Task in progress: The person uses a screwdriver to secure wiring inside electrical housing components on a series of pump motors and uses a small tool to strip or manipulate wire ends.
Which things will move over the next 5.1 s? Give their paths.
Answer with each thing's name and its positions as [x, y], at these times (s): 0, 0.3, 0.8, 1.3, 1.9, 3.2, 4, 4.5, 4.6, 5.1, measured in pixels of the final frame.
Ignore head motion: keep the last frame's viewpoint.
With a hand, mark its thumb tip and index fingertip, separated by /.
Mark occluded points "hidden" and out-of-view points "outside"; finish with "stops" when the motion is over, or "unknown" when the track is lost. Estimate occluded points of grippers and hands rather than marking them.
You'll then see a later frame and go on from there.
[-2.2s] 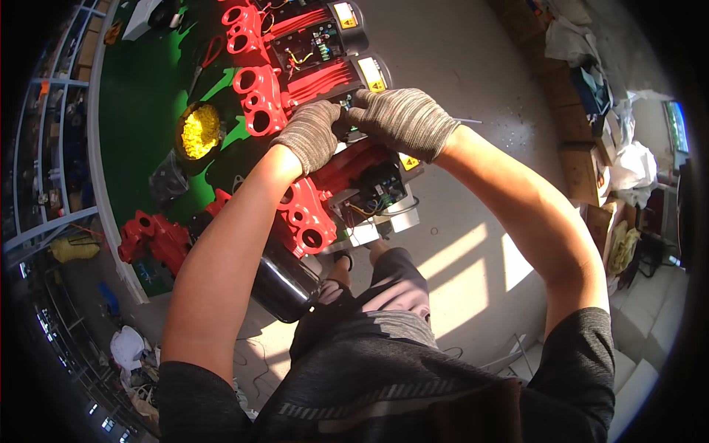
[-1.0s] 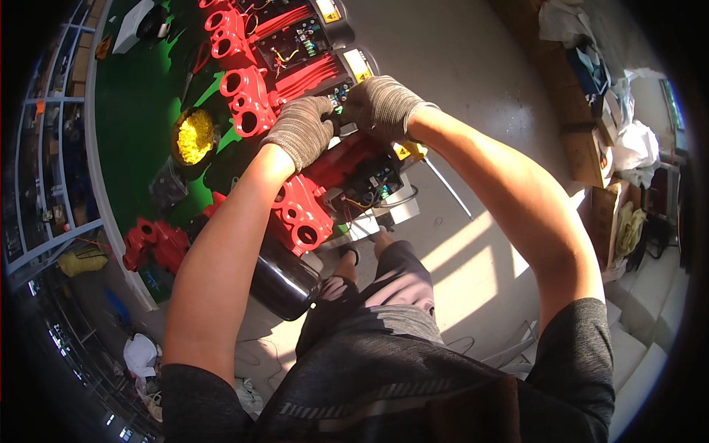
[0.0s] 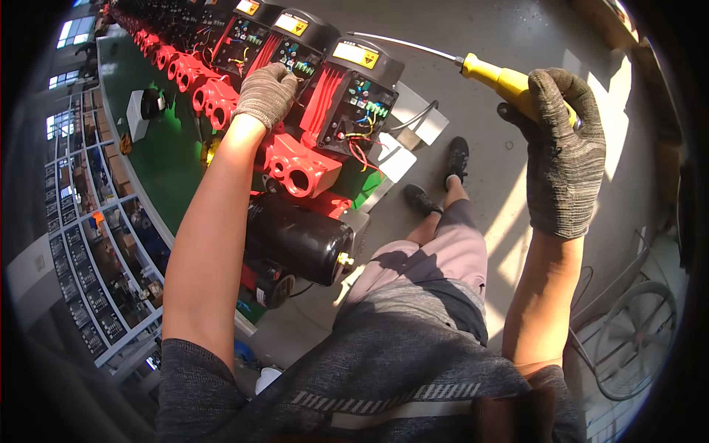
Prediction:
yellow-handled screwdriver: [483, 72] [417, 88] [403, 90] [418, 87] [424, 93] [435, 90] [426, 83] [413, 72] [401, 70] [367, 74]
left hand: [292, 72]/[287, 77] [293, 77]/[287, 82] [295, 75]/[285, 74] [291, 73]/[282, 72] [290, 71]/[280, 69] [287, 66]/[276, 66] [290, 66]/[279, 67] [291, 66]/[280, 71] [290, 67]/[279, 75] [294, 69]/[285, 75]
right hand: [530, 89]/[538, 66] [454, 95]/[466, 82] [434, 93]/[448, 76] [443, 88]/[464, 77] [454, 98]/[468, 84] [471, 96]/[484, 81] [445, 86]/[463, 72] [434, 81]/[453, 60] [412, 81]/[429, 59] [375, 84]/[392, 63]

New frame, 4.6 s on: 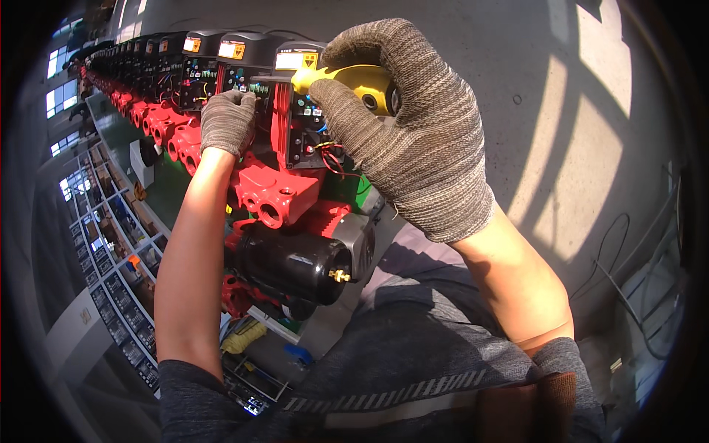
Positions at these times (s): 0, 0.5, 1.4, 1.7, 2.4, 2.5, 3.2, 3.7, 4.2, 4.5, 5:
yellow-handled screwdriver: [308, 80] [289, 92] [214, 117] [217, 121] [235, 102] [245, 105] [239, 99] [251, 95] [250, 99] [250, 101] [239, 107]
right hand: [326, 87]/[340, 50] [301, 100]/[311, 68] [248, 131]/[227, 92] [250, 130]/[227, 103] [274, 124]/[244, 103] [279, 126]/[242, 106] [284, 119]/[230, 107] [287, 115]/[258, 90] [299, 117]/[250, 99] [299, 119]/[250, 105] unknown

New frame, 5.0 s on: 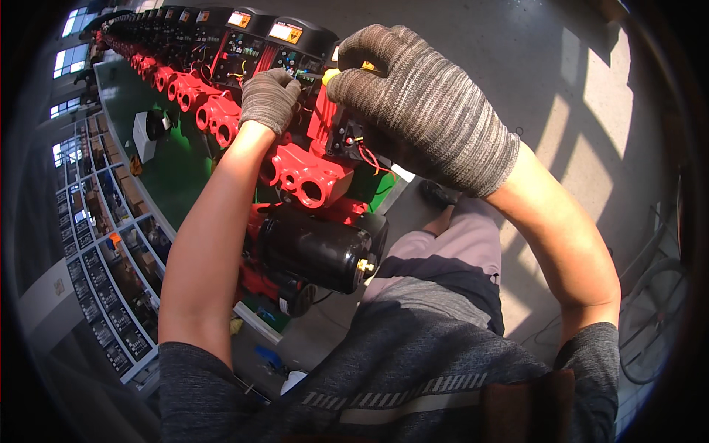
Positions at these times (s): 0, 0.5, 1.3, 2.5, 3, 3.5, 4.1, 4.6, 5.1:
yellow-handled screwdriver: [325, 79] [317, 81] [288, 87] [312, 94] [314, 88] [317, 90] [318, 84] [409, 99] [451, 175]

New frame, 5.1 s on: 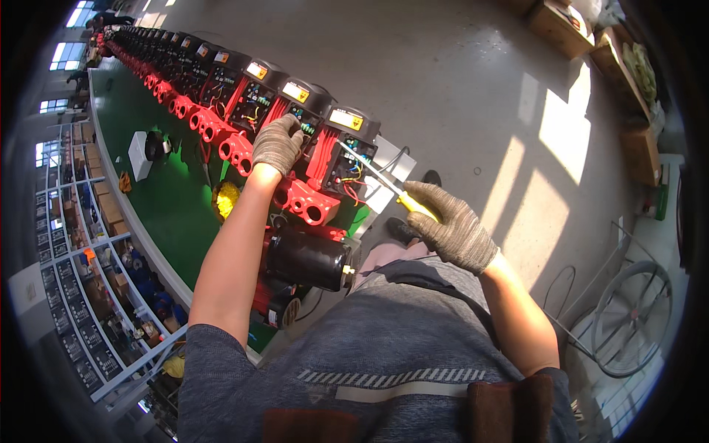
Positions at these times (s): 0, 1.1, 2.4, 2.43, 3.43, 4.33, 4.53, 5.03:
yellow-handled screwdriver: [408, 202] [296, 122] [304, 101] [304, 100] [298, 117] [326, 91] [382, 100] [377, 172]
right hand: [412, 212]/[408, 181] [311, 123]/[303, 117] [303, 118]/[317, 109] [306, 115]/[319, 104] [306, 118]/[305, 111] [307, 100]/[323, 103] [377, 97]/[369, 77] [383, 186]/[380, 154]

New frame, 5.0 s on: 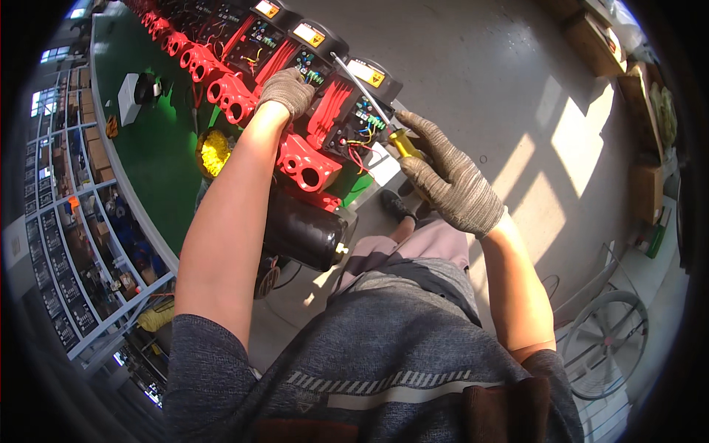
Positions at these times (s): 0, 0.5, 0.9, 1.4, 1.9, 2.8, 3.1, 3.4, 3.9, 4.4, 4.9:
yellow-handled screwdriver: [399, 140] [387, 114] [378, 109] [377, 111] [376, 113] [346, 86] [348, 94] [349, 98] [362, 97] [358, 100] [356, 96]
right hand: [405, 159]/[406, 119] [407, 141]/[418, 108] [393, 134]/[405, 107] [394, 135]/[406, 108] [394, 130]/[410, 113] [344, 98]/[379, 63] [347, 110]/[385, 81] [359, 110]/[375, 77] [359, 107]/[383, 73] [377, 111]/[374, 84] [373, 101]/[375, 77]

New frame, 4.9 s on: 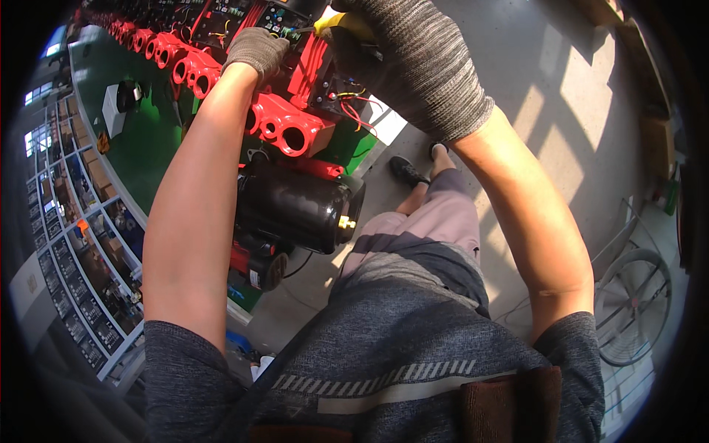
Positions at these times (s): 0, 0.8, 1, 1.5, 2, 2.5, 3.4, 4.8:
yellow-handled screwdriver: [329, 23] [320, 27] [320, 28] [309, 22] [304, 21] [309, 21] [318, 22] [301, 24]
left hand: [278, 56]/[281, 46] [283, 46]/[277, 49] [282, 48]/[278, 44] [284, 43]/[277, 54] [280, 47]/[271, 51] [268, 63]/[273, 49] [293, 61]/[294, 43] [290, 48]/[283, 46]
right hand: [353, 27]/outside [346, 34]/[334, 5] [350, 42]/[330, 10] [348, 48]/[327, 11] [335, 51]/[320, 8] [343, 55]/[316, 8] [350, 57]/outside [341, 45]/[319, 9]

